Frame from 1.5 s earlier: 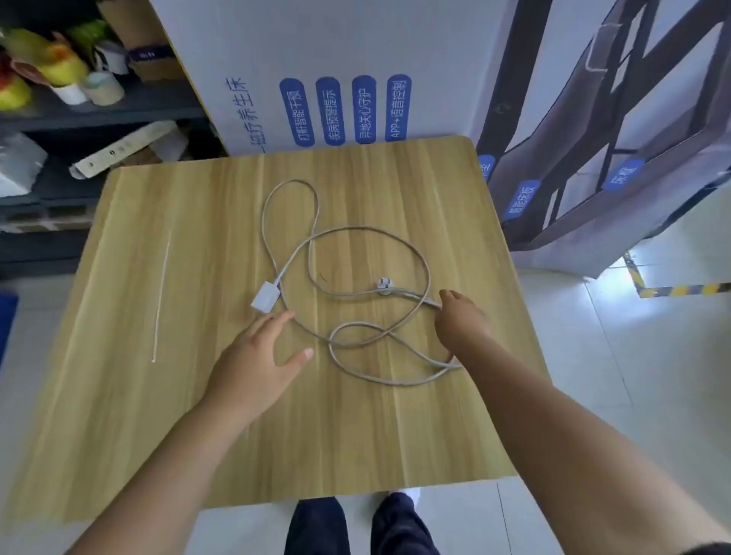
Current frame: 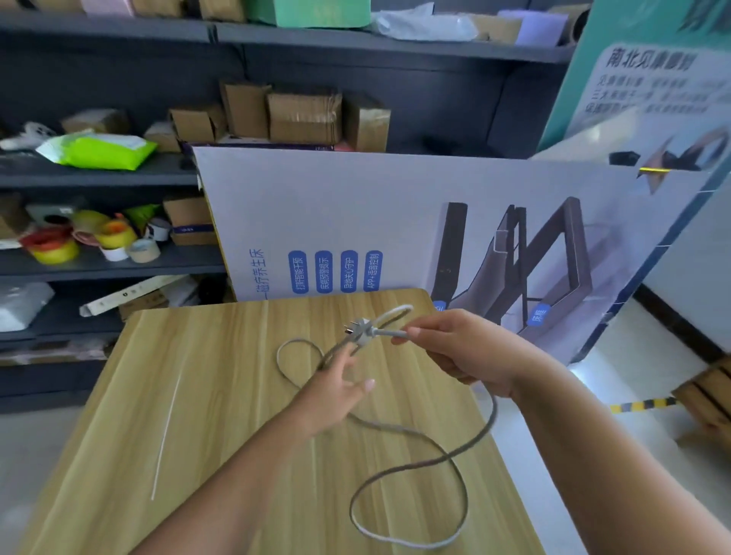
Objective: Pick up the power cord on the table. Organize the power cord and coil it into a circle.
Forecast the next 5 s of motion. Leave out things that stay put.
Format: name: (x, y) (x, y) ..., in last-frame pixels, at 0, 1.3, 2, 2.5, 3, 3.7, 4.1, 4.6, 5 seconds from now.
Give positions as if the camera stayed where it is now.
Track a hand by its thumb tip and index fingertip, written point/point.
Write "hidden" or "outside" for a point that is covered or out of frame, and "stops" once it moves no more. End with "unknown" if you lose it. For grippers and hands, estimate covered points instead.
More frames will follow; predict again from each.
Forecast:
gray power cord: (400, 400) (407, 449) (316, 408) (329, 396) (336, 400) (353, 374) (376, 369) (391, 334) (396, 375)
left hand: (374, 380)/(365, 348) (389, 518)/(396, 507) (331, 269)/(331, 274) (321, 265)/(320, 279) (285, 274)/(314, 312) (341, 314)/(357, 296) (355, 362)/(327, 310) (328, 439)/(332, 447) (313, 368)/(329, 350)
right hand: (409, 328)/(396, 348) (513, 158)/(497, 144) (358, 283)/(352, 303) (376, 272)/(371, 284) (391, 269)/(372, 280) (338, 299)/(343, 317) (362, 285)/(370, 296) (418, 241)/(409, 270) (405, 273)/(413, 296)

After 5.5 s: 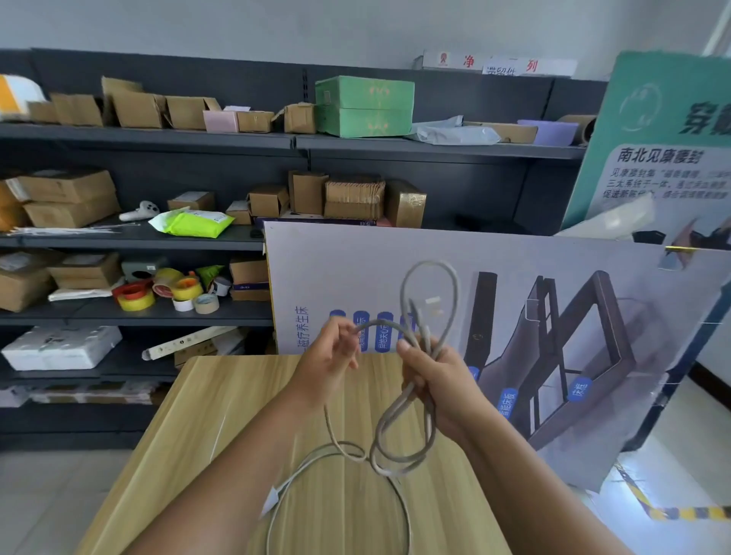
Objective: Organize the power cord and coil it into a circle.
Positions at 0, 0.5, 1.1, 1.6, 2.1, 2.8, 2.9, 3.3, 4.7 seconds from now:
gray power cord: (405, 395) (431, 395) (421, 417) (413, 422) (424, 398) (428, 384) (429, 382) (507, 353) (429, 391)
left hand: (376, 365)/(360, 345) (345, 348)/(360, 343) (341, 340)/(348, 355) (352, 308)/(360, 323) (358, 350)/(368, 336) (367, 429)/(373, 428) (376, 466)/(377, 432) (332, 436)/(328, 450) (410, 340)/(389, 323)
right hand: (395, 345)/(408, 361) (431, 341)/(437, 346) (416, 360)/(416, 364) (395, 369)/(392, 372) (407, 349)/(411, 353) (404, 339)/(415, 356) (404, 332)/(416, 348) (507, 292)/(524, 313) (398, 342)/(402, 354)

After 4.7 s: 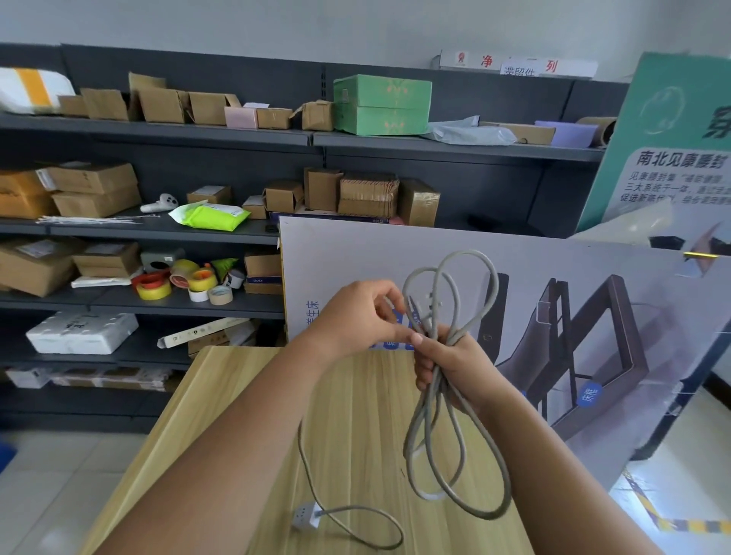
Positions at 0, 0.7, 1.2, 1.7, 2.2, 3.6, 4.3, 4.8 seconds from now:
gray power cord: (440, 383) (431, 389) (422, 382) (513, 328) (444, 382) (451, 378) (426, 385) (462, 365)
left hand: (422, 333)/(402, 317) (410, 308)/(410, 318) (414, 303)/(399, 322) (368, 407)/(373, 420) (408, 376)/(389, 365) (380, 344)/(390, 352) (413, 361)/(416, 368) (361, 334)/(380, 345)
right hand: (410, 335)/(414, 347) (399, 344)/(401, 349) (404, 337)/(414, 346) (486, 289)/(499, 296) (411, 363)/(424, 371) (421, 353)/(425, 341) (392, 380)/(394, 364) (440, 328)/(453, 335)

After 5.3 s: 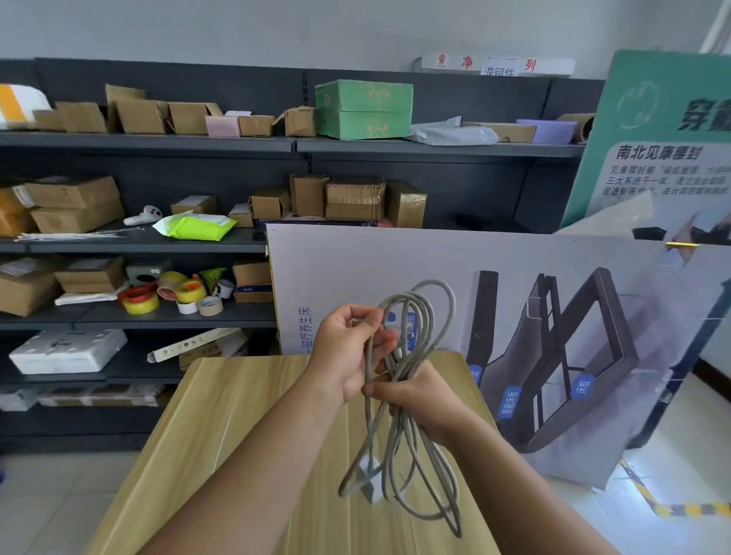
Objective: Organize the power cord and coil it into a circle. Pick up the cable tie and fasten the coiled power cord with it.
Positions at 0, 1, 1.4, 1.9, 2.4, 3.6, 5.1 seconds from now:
gray power cord: (405, 400) (411, 386) (402, 410) (401, 429) (292, 438) (126, 495) (374, 395)
white cable tie: (219, 452) (219, 452) (219, 452) (219, 452) (219, 452) (241, 453) hidden
left hand: (381, 313)/(381, 316) (393, 382)/(422, 392) (398, 436)/(388, 435) (393, 441)/(389, 436) (305, 427)/(308, 434) (148, 469)/(135, 494) (401, 397)/(398, 392)
right hand: (366, 389)/(372, 376) (398, 341)/(415, 372) (406, 367)/(406, 384) (398, 395)/(401, 408) (286, 398)/(295, 400) (198, 535)/(200, 531) (393, 381)/(376, 372)

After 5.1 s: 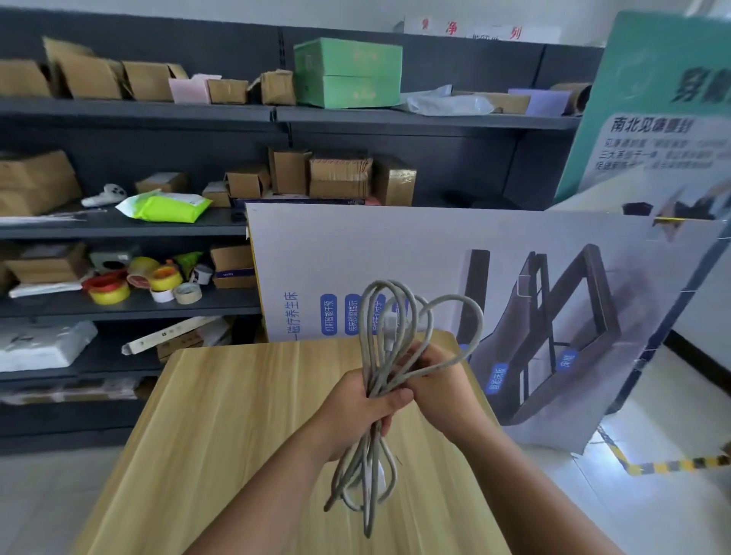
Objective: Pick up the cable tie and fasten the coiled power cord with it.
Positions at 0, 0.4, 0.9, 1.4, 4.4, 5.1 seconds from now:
gray power cord: (380, 389) (384, 396) (376, 395) (381, 395) (337, 360) (339, 360)
white cable tie: hidden hidden hidden (423, 384) (372, 334) (377, 332)
left hand: (411, 391)/(405, 385) (413, 394)/(404, 381) (408, 391)/(398, 377) (415, 385)/(412, 357) (359, 342)/(360, 328) (368, 343)/(371, 326)
right hand: (400, 373)/(382, 365) (396, 377)/(388, 344) (397, 369)/(402, 341) (391, 379)/(394, 347) (384, 348)/(373, 345) (429, 325)/(415, 317)

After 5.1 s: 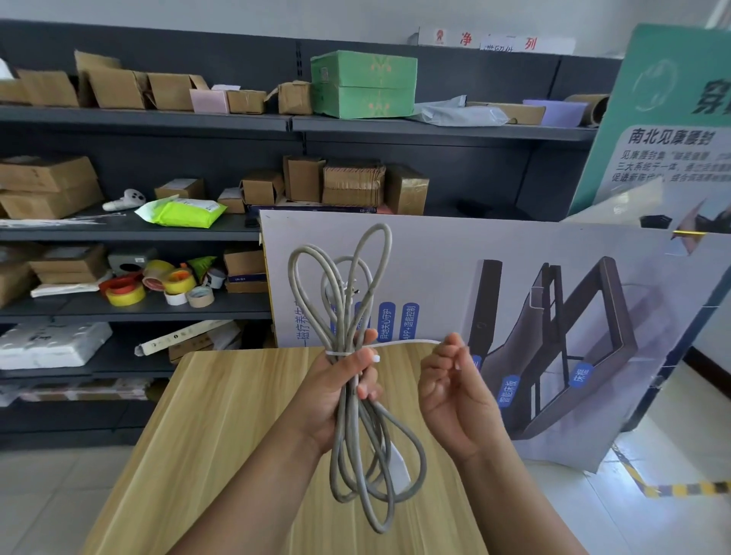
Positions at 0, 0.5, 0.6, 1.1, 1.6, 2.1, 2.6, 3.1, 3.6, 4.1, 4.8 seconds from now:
gray power cord: (351, 372) (353, 371) (353, 371) (354, 377) (359, 381) (360, 384) (359, 386) (358, 386) (354, 380) (356, 378) (353, 370)
white cable tie: (388, 343) (380, 344) (381, 344) (369, 355) (380, 356) (384, 361) (375, 370) (366, 374) (370, 362) (409, 357) (405, 363)
left hand: (379, 356)/(383, 338) (384, 350)/(389, 335) (381, 347)/(388, 334) (377, 354)/(388, 340) (390, 366)/(393, 347) (391, 366)/(390, 346) (387, 373)/(389, 350) (391, 372)/(385, 348) (386, 365)/(377, 343) stops
right hand: (442, 338)/(428, 330) (394, 362)/(393, 340) (392, 358)/(393, 339) (393, 366)/(383, 357) (405, 364)/(388, 346) (416, 368)/(407, 341) (397, 378)/(395, 354) (390, 375)/(392, 352) (394, 374)/(393, 376) (439, 345)/(436, 348) (434, 353)/(427, 361)

